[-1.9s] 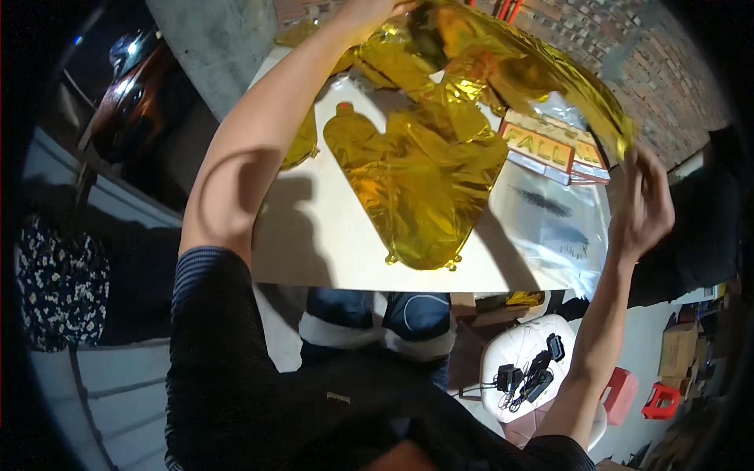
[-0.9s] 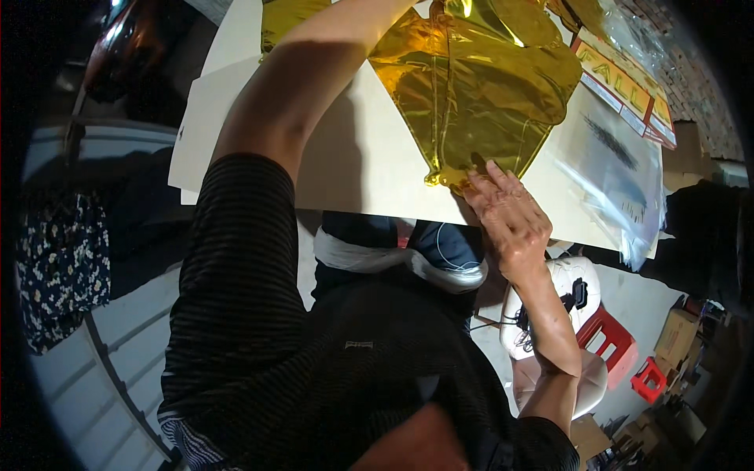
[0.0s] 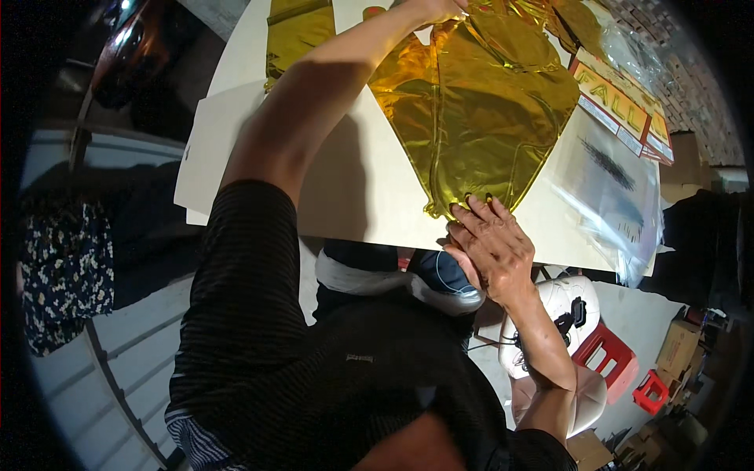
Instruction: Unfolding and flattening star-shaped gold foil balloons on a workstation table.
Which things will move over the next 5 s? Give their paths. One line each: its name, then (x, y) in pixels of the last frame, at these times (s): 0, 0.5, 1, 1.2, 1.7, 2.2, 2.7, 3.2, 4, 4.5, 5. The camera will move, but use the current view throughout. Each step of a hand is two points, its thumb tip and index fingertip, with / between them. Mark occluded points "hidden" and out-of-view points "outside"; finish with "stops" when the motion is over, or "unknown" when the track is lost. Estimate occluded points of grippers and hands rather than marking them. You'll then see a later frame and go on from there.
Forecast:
gold foil balloon with valve tab: (492, 108) (496, 110) (502, 110) (497, 112) (489, 117) (480, 120) (484, 158) stops
gold foil balloon with red tip: (412, 108) (412, 108) (412, 108) (412, 108) (412, 108) (412, 108) (412, 108) (412, 94) (423, 97) (469, 103) (465, 90)
left hand: (464, 15)/(461, 7) (461, 14)/(458, 7) (460, 38)/(462, 26) (455, 50)/(453, 34) (453, 55)/(454, 33) (456, 56)/(456, 33) (379, 32)/(353, 21) (373, 48)/(346, 50) (403, 25)/(396, 35) (464, 34)/(460, 32) (430, 107)/(437, 60)
right hand: (452, 245)/(455, 226) (449, 249)/(454, 229) (449, 249)/(455, 231) (451, 249)/(456, 228) (523, 139)/(519, 119) (481, 101)/(484, 84) (481, 101)/(482, 83) (479, 100)/(483, 82) (479, 101)/(484, 87) stops

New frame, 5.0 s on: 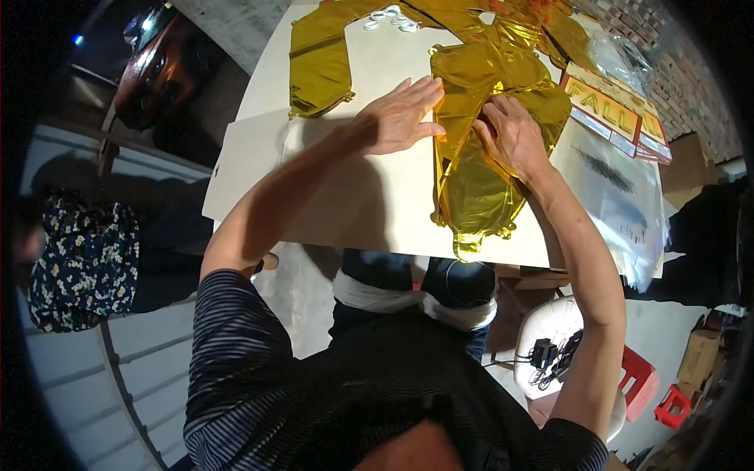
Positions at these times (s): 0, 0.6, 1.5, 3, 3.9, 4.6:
left hand: (436, 130)/(440, 87) (444, 137)/(445, 89) (450, 139)/(449, 92) (450, 157)/(460, 102) (438, 167)/(460, 114) (397, 238)/(432, 196)
right hand: (480, 122)/(485, 112) (482, 121)/(486, 108) (503, 87)/(502, 72) (467, 243)/(438, 217) (474, 110)/(475, 88) (471, 109)/(473, 87)

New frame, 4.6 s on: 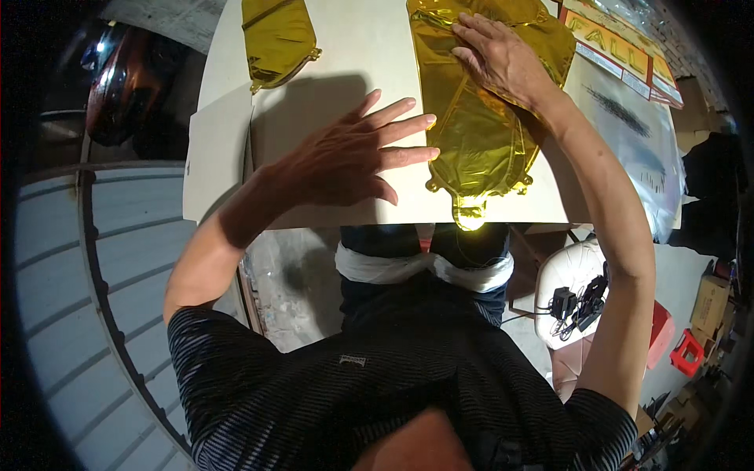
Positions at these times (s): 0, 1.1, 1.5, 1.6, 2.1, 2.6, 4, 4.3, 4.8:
left hand: (396, 206)/(430, 152) (437, 105)/(442, 49) (436, 107)/(451, 57) (433, 111)/(452, 62) (443, 98)/(451, 40) (452, 87)/(457, 36) (398, 219)/(438, 163) (436, 109)/(433, 46) (466, 77)/(453, 26)
right hand: (461, 49)/(459, 24) (486, 35)/(482, 13) (498, 101)/(493, 77) (498, 100)/(493, 77) (498, 98)/(493, 76) (499, 98)/(494, 76) (473, 45)/(470, 22) (475, 49)/(472, 27) (484, 38)/(480, 20)

